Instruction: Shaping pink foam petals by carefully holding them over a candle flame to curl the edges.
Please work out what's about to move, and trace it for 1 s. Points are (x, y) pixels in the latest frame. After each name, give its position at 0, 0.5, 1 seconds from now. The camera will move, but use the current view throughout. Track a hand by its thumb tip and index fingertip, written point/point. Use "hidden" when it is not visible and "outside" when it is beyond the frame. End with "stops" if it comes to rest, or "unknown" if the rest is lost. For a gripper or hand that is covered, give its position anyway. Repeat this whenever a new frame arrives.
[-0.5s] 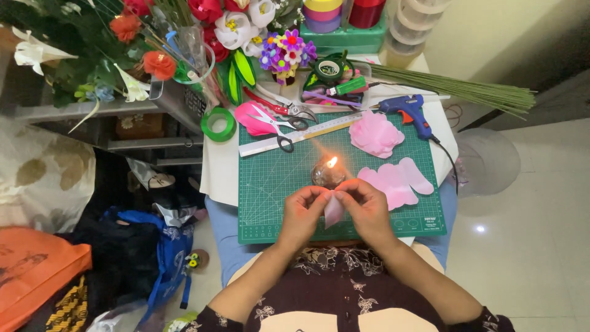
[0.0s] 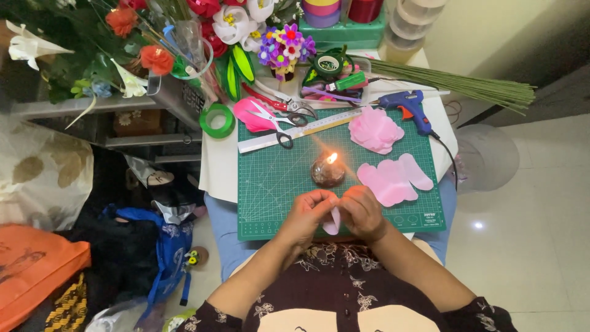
pink foam petal: (332, 219) (333, 198) (337, 194)
left hand: (337, 198)/(338, 203) (321, 193)/(312, 176) (335, 189)/(333, 186)
right hand: (333, 199)/(337, 202) (336, 208)/(338, 204) (338, 184)/(338, 181)

